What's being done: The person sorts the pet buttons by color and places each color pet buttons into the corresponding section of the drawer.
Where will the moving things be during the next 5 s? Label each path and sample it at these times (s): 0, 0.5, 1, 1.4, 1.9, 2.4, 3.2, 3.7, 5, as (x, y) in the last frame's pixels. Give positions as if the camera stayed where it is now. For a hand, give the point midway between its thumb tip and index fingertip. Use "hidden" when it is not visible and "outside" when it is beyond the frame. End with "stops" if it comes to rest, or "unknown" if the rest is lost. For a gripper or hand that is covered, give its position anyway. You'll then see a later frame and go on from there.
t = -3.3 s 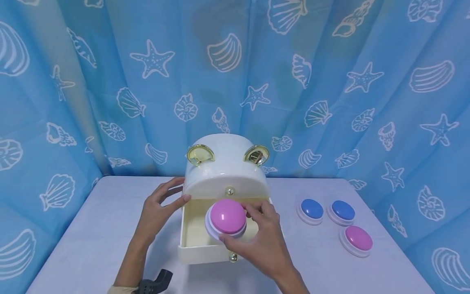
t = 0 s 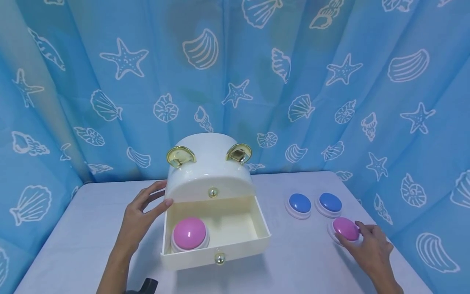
pink pet button: (345, 230) (345, 230) (345, 230) (342, 229) (330, 225) (316, 223) (289, 221) (266, 219) (236, 227)
right hand: (345, 227) (346, 229) (346, 232) (343, 230) (333, 226) (320, 224) (293, 219) (272, 216) (251, 212)

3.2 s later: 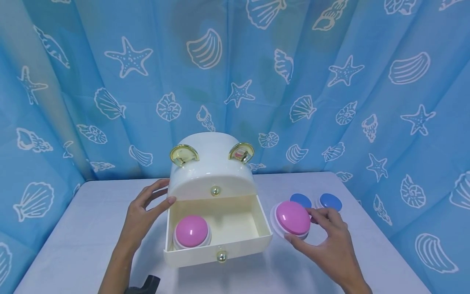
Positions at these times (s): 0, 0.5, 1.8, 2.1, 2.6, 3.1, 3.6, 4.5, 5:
pink pet button: (292, 220) (269, 217) (238, 226) stops
white rectangular drawer with gold knob: (219, 232) (219, 232) (219, 232) (219, 232) (219, 232) (219, 232) (216, 229) (216, 219) (215, 214)
right hand: (295, 218) (274, 215) (253, 211) (260, 215) (238, 260) (223, 256) (219, 249) (219, 228) (218, 220)

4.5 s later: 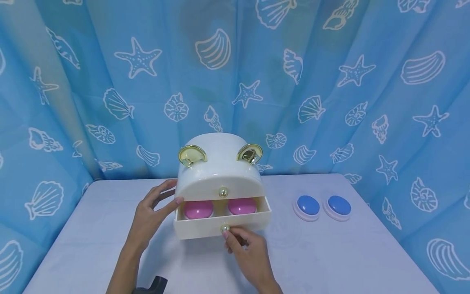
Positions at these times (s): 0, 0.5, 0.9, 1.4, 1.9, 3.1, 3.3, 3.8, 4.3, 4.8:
white rectangular drawer with gold knob: (223, 220) (222, 215) (222, 213) stops
right hand: (227, 229) (225, 221) (225, 217) (224, 214) (225, 227) (223, 229) (223, 228) (223, 230) (224, 232) (224, 239)

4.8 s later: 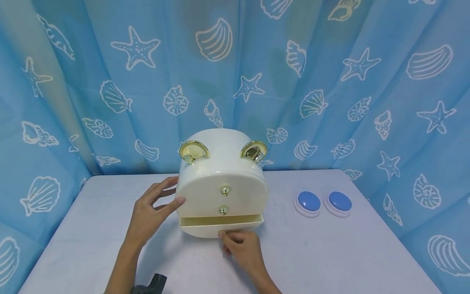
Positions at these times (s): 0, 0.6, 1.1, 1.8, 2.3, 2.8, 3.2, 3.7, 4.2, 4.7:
white curved drawer with gold knob: (221, 226) (223, 232) (224, 236) (225, 243) (225, 247) (226, 251) stops
right hand: (225, 236) (227, 249) (230, 255) (231, 271) unknown

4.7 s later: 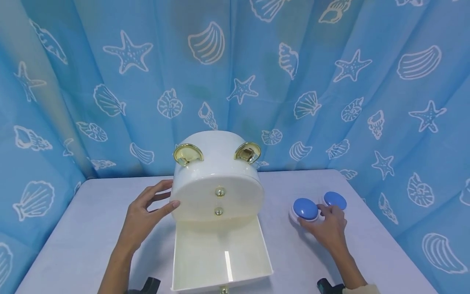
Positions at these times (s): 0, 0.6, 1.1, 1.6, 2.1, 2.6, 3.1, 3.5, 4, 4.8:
blue pet button: (305, 210) (287, 231) (255, 245) (224, 254) (202, 260) (219, 265) stops
right hand: (308, 210) (290, 229) (257, 243) (226, 253) (211, 252) (224, 249) (270, 228) (303, 212) (327, 202) (337, 203)

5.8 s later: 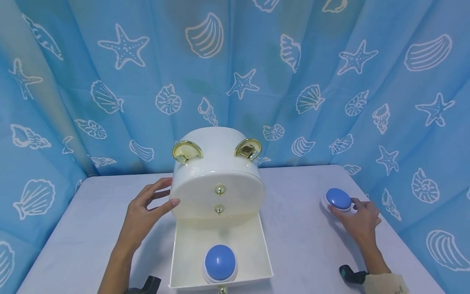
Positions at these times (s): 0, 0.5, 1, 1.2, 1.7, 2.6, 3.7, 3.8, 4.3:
blue pet button: (337, 200) (334, 204) (327, 210) (322, 214) (300, 226) (251, 232) (231, 229) stops
right hand: (342, 200) (338, 206) (329, 211) (325, 214) (304, 224) (259, 228) (229, 293) (227, 292) (227, 284)

